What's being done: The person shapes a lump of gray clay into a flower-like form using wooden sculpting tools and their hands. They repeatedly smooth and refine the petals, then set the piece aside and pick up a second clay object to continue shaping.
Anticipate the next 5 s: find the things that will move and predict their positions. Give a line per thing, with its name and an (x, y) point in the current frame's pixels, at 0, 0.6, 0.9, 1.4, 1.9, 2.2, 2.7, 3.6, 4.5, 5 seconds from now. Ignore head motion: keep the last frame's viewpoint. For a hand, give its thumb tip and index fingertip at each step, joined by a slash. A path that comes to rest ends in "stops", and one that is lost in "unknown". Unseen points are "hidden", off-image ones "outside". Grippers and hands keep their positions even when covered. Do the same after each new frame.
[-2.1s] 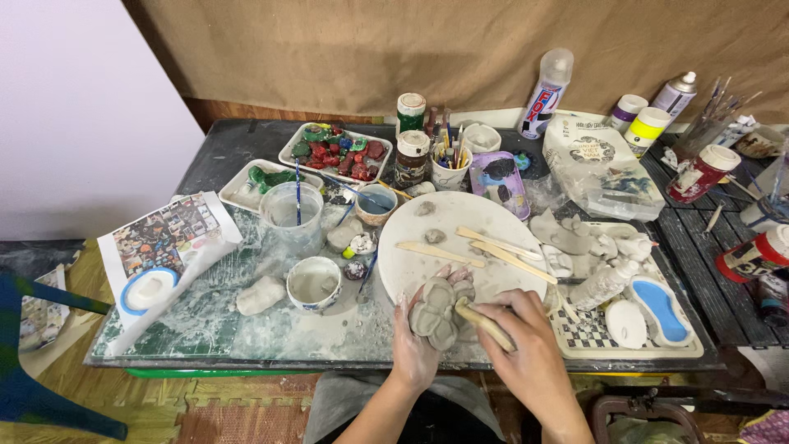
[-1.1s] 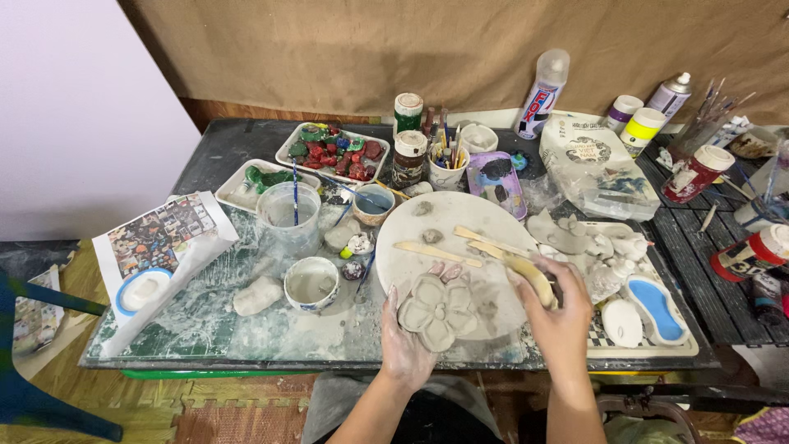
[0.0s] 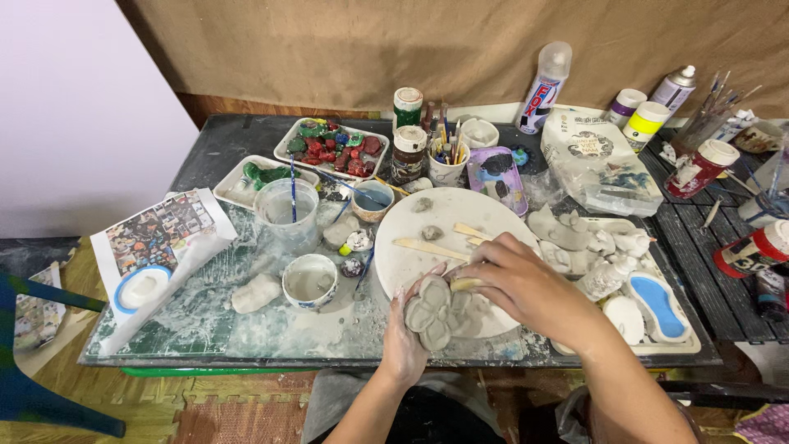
gray clay flower: (434, 312) (444, 305) (446, 300) (431, 290) (433, 292) (432, 293) (432, 294) (433, 297) (435, 298) (439, 287)
round yellow sponge: (472, 282) (508, 275) (541, 282) (495, 280) (486, 272) (482, 286) (481, 289) (475, 299) (479, 317) (530, 316)
left hand: (399, 286)/(438, 269) (411, 279)/(446, 267) (433, 259)/(435, 253) (436, 326)/(420, 250) (443, 327)/(418, 258) (442, 326)/(415, 260) (443, 327)/(417, 263) (447, 328)/(415, 262) (442, 330)/(418, 264) (449, 317)/(420, 251)
right hand: (477, 298)/(462, 279) (507, 285)/(490, 272) (532, 292)/(521, 272) (489, 288)/(480, 267) (480, 281)/(475, 261) (476, 293)/(473, 276) (479, 293)/(475, 276) (469, 300)/(476, 289) (475, 320)/(482, 308) (523, 316)/(533, 299)

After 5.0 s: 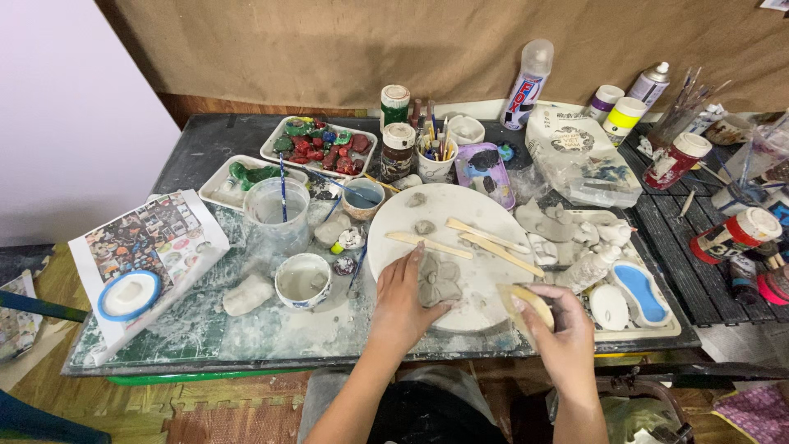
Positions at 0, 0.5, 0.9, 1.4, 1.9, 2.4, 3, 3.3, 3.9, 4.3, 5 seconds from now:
round yellow sponge: (528, 306) (502, 269) (493, 265) (505, 260) (498, 270) (482, 209) (477, 224) stops
wooden sculpting tool: (488, 236) (488, 236) (488, 236) (488, 236) (488, 236) (488, 236) (505, 230) (532, 261) (507, 269) (488, 259) (481, 264)
left hand: (447, 309)/(417, 244) (447, 314)/(422, 246) (450, 324)/(447, 273) (437, 331)/(438, 279) (454, 309)/(414, 237) (451, 306)/(410, 236) (450, 305)/(408, 237) (451, 303)/(407, 237) (451, 304)/(409, 238) (449, 304)/(410, 242) (451, 303)/(415, 243)
right hand: (520, 306)/(529, 289) (494, 270)/(500, 247) (492, 301)/(503, 271) (514, 273)/(531, 244) (509, 287)/(522, 256) (500, 211)/(508, 191) (528, 256)/(530, 245) (569, 275)/(566, 271) (521, 284)/(515, 277) (512, 269)/(493, 262) (472, 267)/(470, 272)

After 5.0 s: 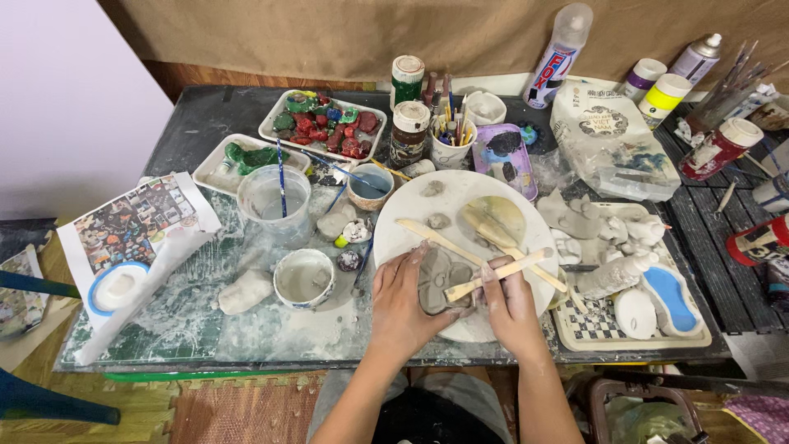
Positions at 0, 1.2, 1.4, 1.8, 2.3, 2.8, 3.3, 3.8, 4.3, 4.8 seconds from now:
wooden sculpting tool: (498, 274) (494, 279) (500, 280) (525, 276) (507, 288) (508, 293) (521, 299) (555, 278) (510, 269) (508, 269)
left hand: (462, 311)/(424, 246) (458, 312)/(422, 246) (459, 313)/(422, 247) (459, 315)/(422, 248) (458, 314)/(421, 249) (465, 313)/(422, 250) (461, 316)/(424, 253) (445, 291)/(419, 247) (421, 279)/(408, 240) (424, 284)/(406, 244)
right hand: (486, 272)/(484, 275) (479, 283)/(481, 279) (486, 277)/(485, 279) (511, 266)/(504, 274) (486, 285)/(490, 290) (484, 281)/(491, 295) (500, 289)/(502, 299) (539, 273)/(540, 265) (528, 298)/(534, 275) (485, 241)/(508, 182)

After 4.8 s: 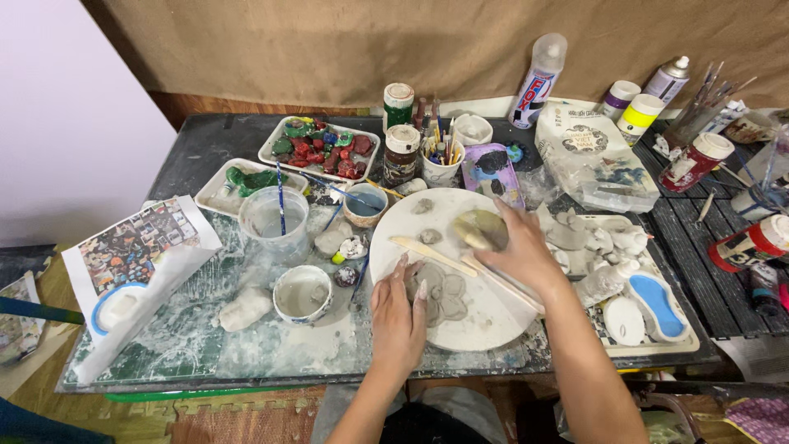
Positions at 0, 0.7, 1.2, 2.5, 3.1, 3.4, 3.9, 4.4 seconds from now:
round yellow sponge: (480, 231) (459, 292) hidden hidden hidden hidden hidden hidden
left hand: (420, 297)/(402, 259) (450, 330)/(403, 249) stops
right hand: (477, 255)/(497, 199) (483, 298)/(457, 295) (467, 308)/(446, 305) (467, 314)/(453, 310) (465, 304)/(450, 303) (459, 311)/(452, 310) (458, 309)/(450, 307) (462, 304)/(450, 301)

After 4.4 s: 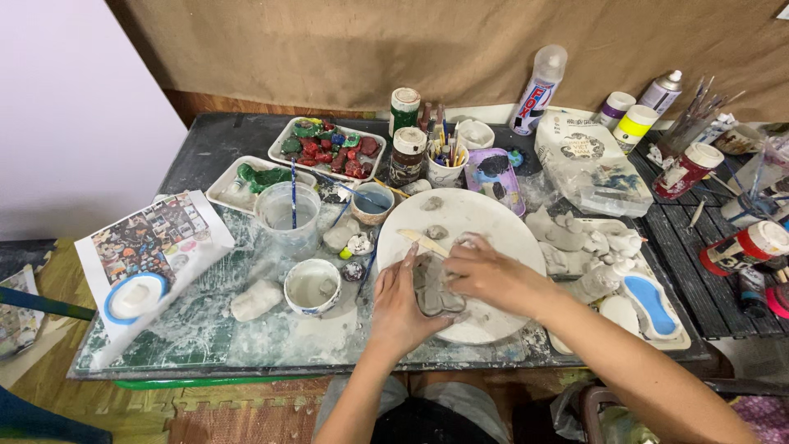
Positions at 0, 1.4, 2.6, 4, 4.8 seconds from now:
gray clay flower: (436, 285) (446, 290) (458, 296) stops
round yellow sponge: hidden (516, 270) (484, 275) (486, 283) (520, 267)
left hand: (450, 323)/(409, 247) (447, 329)/(431, 251) (438, 292)/(431, 258) (439, 291)/(427, 259) (427, 293)/(426, 254)
right hand: (467, 295)/(455, 292) (516, 280)/(506, 254) (487, 283)/(474, 270) (489, 293)/(475, 285) (518, 278)/(503, 266)

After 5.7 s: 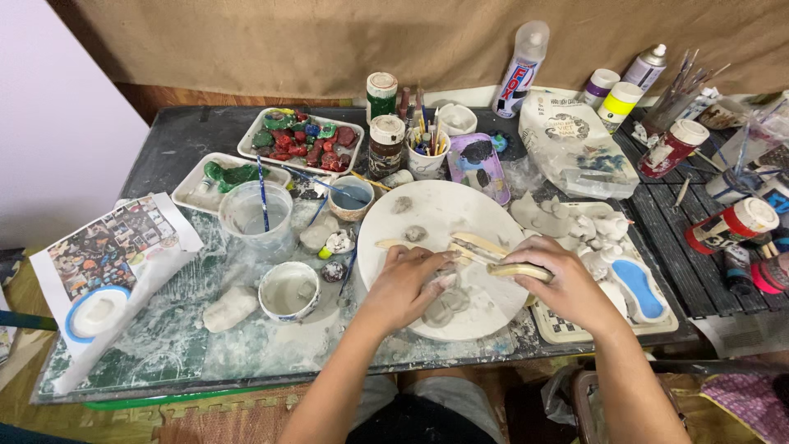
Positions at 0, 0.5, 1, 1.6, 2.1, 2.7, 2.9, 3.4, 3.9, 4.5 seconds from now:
round yellow sponge: (519, 271) (523, 275) (517, 279) (526, 303) (492, 290) (505, 293) (496, 295) (495, 294) (493, 315) (528, 266)
left hand: (441, 287)/(449, 258) (446, 292)/(453, 256) (439, 283)/(447, 247) (453, 330)/(419, 253) (452, 331)/(412, 257) (455, 330)/(419, 261) (458, 332)/(420, 261) (461, 328)/(418, 261) (465, 328)/(417, 260) (454, 330)/(416, 258)
right hand: (515, 283)/(506, 264) (517, 283)/(511, 262) (510, 286)/(513, 263) (516, 307)/(522, 286) (483, 292)/(486, 273) (501, 297)/(501, 279) (490, 301)/(489, 283) (491, 299)/(489, 284) (493, 307)/(491, 301) (525, 272)/(528, 251)

